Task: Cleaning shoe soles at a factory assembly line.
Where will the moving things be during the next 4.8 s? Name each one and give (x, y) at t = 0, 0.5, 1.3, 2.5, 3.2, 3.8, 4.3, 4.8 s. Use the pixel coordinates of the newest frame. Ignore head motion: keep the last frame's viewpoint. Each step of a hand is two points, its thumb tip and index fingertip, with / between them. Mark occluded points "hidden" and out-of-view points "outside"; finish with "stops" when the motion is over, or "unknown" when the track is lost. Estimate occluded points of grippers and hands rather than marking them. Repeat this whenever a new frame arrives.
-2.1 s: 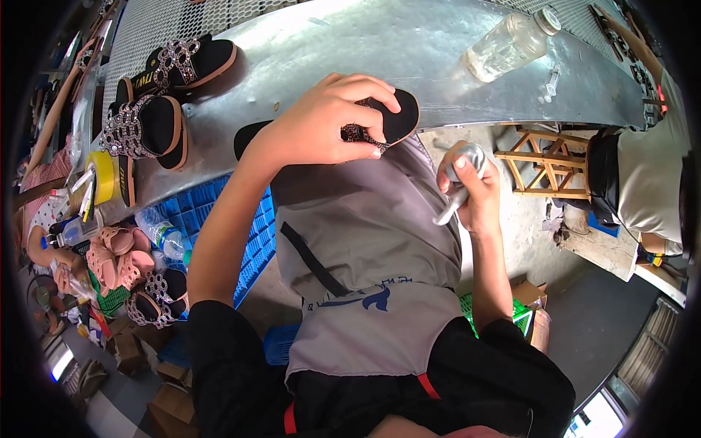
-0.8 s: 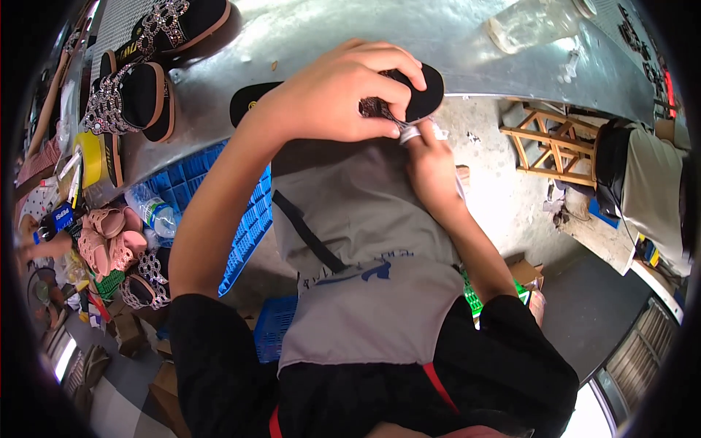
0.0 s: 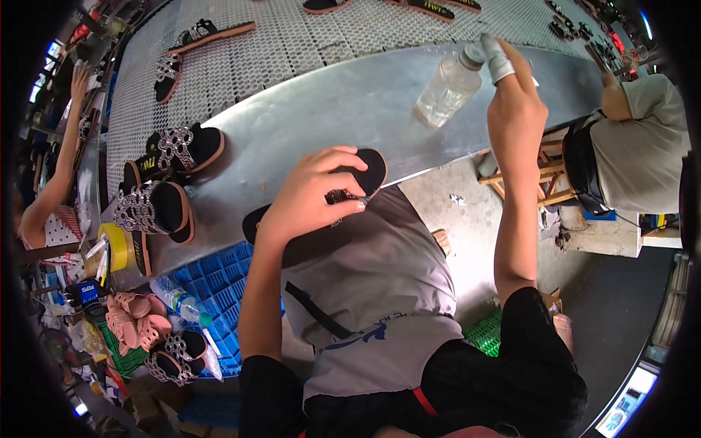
black rhinestone sandal: (329, 195) (311, 200) (320, 193) (324, 199) (325, 208) (317, 199) (317, 200) (314, 204)
grey-white wiping cloth: (498, 61) (448, 65) (551, 84) (379, 193) (381, 197) (376, 188) (376, 191) (443, 218)
clear plastic bottle: (450, 87) (437, 95) (500, 88) (484, 77) stops
left hand: (358, 206)/(354, 196) (339, 214)/(335, 201) (351, 209)/(347, 197) (356, 207)/(349, 200) (354, 212)/(350, 204) (350, 205)/(347, 197) stops
right hand: (507, 82)/(493, 45) (426, 77)/(445, 52) (541, 76)/(548, 72) (395, 224)/(375, 185) (393, 225)/(377, 181) (385, 218)/(372, 173) (384, 220)/(365, 177) (439, 233)/(432, 210)

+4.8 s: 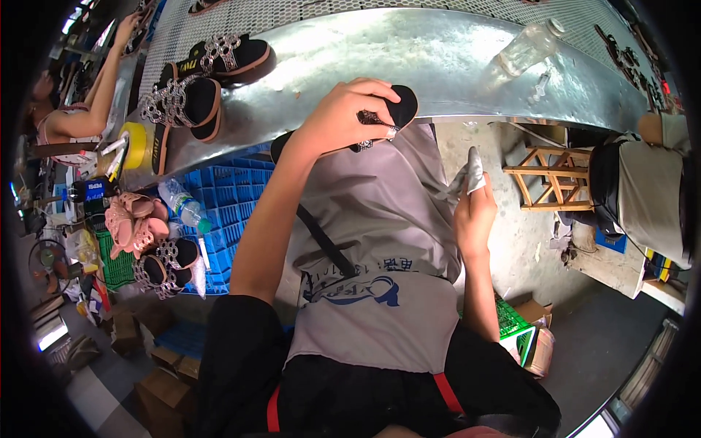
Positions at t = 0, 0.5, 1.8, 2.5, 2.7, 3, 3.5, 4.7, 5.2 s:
black rhinestone sandal: (356, 123) (357, 124) (265, 1) (265, 1) (265, 1) (265, 1) (265, 1) (265, 1) hidden
black rhinestone sandal: (177, 103) (177, 103) (177, 103) (177, 103) (177, 103) (177, 103) (218, 94) (368, 42) (377, 63)
black rhinestone sandal: (217, 59) (217, 59) (217, 59) (217, 59) (217, 59) (217, 59) (217, 59) (432, 74) (432, 89)
grey-white wiping cloth: (471, 173) (436, 176) (447, 154) (398, 115) (403, 85) (439, 83) (454, 97) (493, 115) (493, 142)
left hand: (387, 133)/(384, 124) (386, 137)/(384, 127) (429, 142)/(431, 132) (376, 118)/(372, 111) (390, 107)/(386, 97) (344, 90)/(344, 79) (244, 65)/(221, 63) (430, 92)/(408, 90) (329, 119)/(331, 106)
right hand: (465, 188)/(463, 163) (430, 180)/(427, 159) (457, 145)/(422, 147) (396, 101)/(380, 96) (402, 74)/(383, 77) (438, 63)/(431, 72) (445, 80)/(441, 90) (494, 94)/(485, 102) (490, 130)/(481, 138)

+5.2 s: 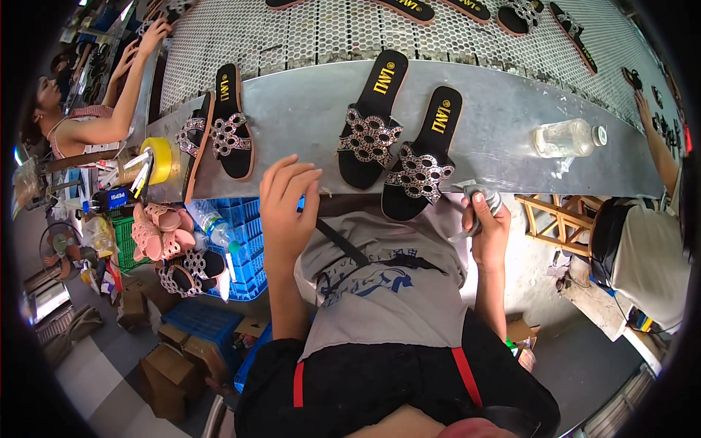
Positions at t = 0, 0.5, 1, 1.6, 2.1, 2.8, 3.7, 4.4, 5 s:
black rhinestone sandal: (372, 118) (372, 118) (369, 112) (378, 110) (373, 108) (364, 113) (377, 110) (379, 106) (375, 103)
grey-white wiping cloth: (479, 205) (504, 203) (467, 160) (410, 78) (498, 95) (599, 143) (608, 241) (631, 162) (616, 183)
clear plastic bottle: (567, 139) (567, 139) (567, 139) (567, 139) (567, 139) (564, 137) (610, 217) (586, 145) (571, 126)
left hand: (319, 184)/(321, 172) (303, 160)/(303, 150) (423, 147)/(421, 126) (388, 116)/(388, 88) (384, 107)/(384, 82) (375, 104)/(379, 89) (386, 116)/(389, 99) (386, 120)/(392, 100) (392, 113)/(393, 98)
right hand: (478, 192)/(468, 199) (494, 201)/(488, 194) (470, 179)/(463, 154) (415, 99)/(415, 93) (485, 104)/(478, 83) (585, 135)/(600, 135) (615, 247)/(610, 239) (620, 142)/(625, 139) (605, 168)/(593, 151)

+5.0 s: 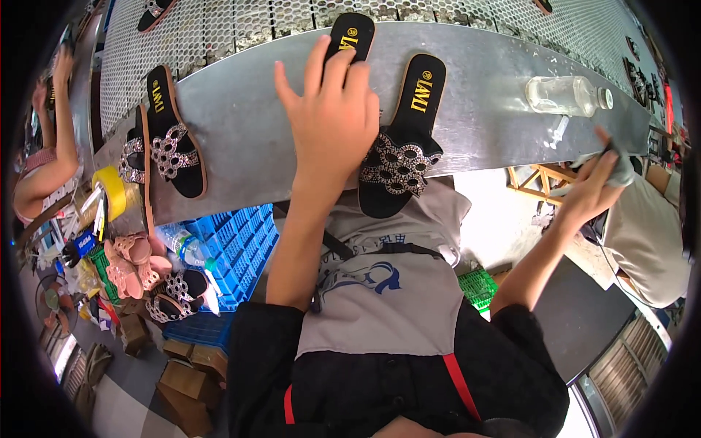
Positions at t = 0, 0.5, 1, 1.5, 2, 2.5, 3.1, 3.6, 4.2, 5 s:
black rhinestone sandal: (340, 82) (315, 101) stops
black rhinestone sandal: (405, 137) (398, 136) (387, 139) (382, 143) (340, 158) (341, 156) (345, 157) (343, 155) (340, 157) hidden
grey-white wiping cloth: (617, 164) (427, 153) (416, 164) (445, 137) (391, 170) (401, 167) (379, 184) (475, 158) (387, 181) (396, 172)
left hand: (361, 91)/(361, 73) (394, 191)/(399, 160) (382, 182)/(386, 163) (373, 184)/(381, 165) (304, 183)/(319, 121) (311, 188)/(309, 113) (313, 185)/(312, 114) (304, 182)/(312, 122) (345, 188)/(338, 148) unknown
right hand: (606, 148)/(592, 127) (447, 170)/(420, 142) (432, 174)/(431, 169) (448, 160)/(448, 157) (412, 188)/(405, 181) (422, 181)/(416, 178) (401, 201)/(401, 200) (479, 180)/(461, 147) (398, 202)/(391, 196) (410, 193)/(391, 177)

